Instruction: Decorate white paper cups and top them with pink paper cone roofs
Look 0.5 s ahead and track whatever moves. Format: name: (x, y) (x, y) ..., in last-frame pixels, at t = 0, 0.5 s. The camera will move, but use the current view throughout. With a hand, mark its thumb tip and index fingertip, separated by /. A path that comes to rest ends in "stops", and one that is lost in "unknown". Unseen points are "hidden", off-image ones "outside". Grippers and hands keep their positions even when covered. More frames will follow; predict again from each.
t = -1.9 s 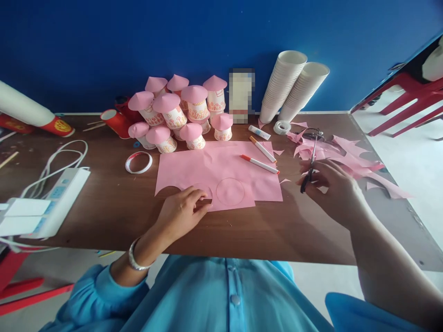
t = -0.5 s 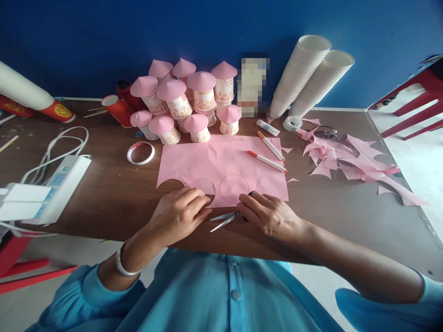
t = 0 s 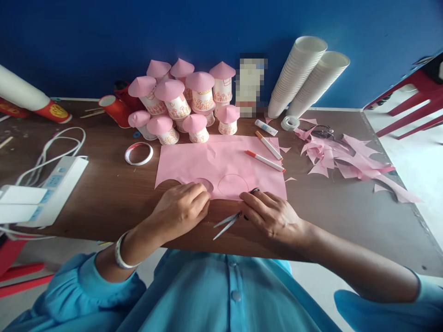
left hand: (207, 197)/(205, 204) (218, 221)/(232, 224)

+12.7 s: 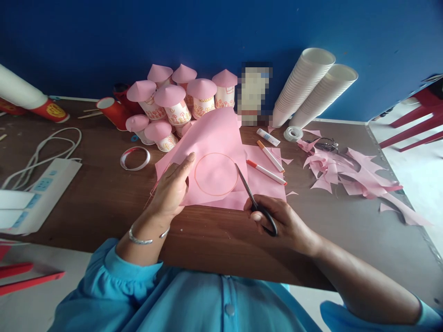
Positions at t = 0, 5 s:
pink paper sheet with traced circle: (208, 157) (208, 168)
left hand: (189, 158)/(194, 158) (199, 168)/(205, 167)

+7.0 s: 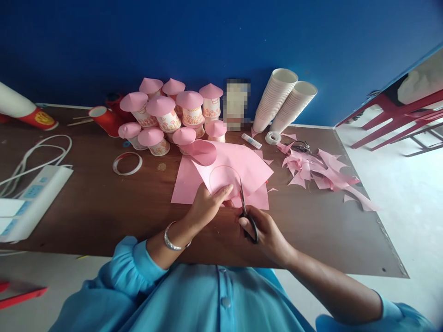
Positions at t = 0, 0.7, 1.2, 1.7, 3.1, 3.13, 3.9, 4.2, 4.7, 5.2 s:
black-handled scissors: (244, 211) (245, 209) (247, 203) (246, 201) (247, 202) (247, 202) (248, 202) (247, 202) (254, 210) (249, 206)
right hand: (236, 218)/(239, 223) (241, 212)/(238, 219) (241, 206)/(236, 212) (242, 206)/(237, 213) (244, 211)/(239, 217) (244, 211)/(240, 217) (244, 210)/(245, 218) (245, 208)/(244, 219) (253, 218)/(257, 231) (249, 212)/(247, 225)

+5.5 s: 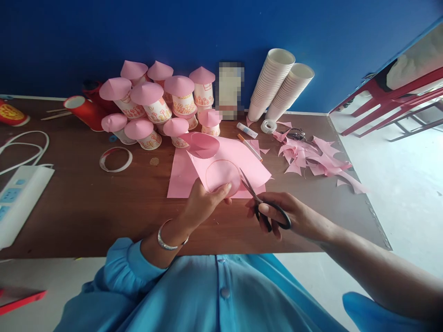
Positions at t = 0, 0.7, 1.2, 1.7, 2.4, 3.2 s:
black-handled scissors: (257, 199) (245, 186) (246, 186) (239, 179) stops
left hand: (233, 183)/(230, 192) (232, 183)/(230, 187) (232, 182)/(231, 184) (227, 179)/(227, 183) (229, 179)/(229, 188) (230, 179)/(229, 189)
right hand: (254, 206)/(257, 219) (247, 193)/(244, 203) (249, 195)/(244, 202) (242, 191)/(237, 195) (242, 191)/(238, 194) (244, 190)/(242, 198)

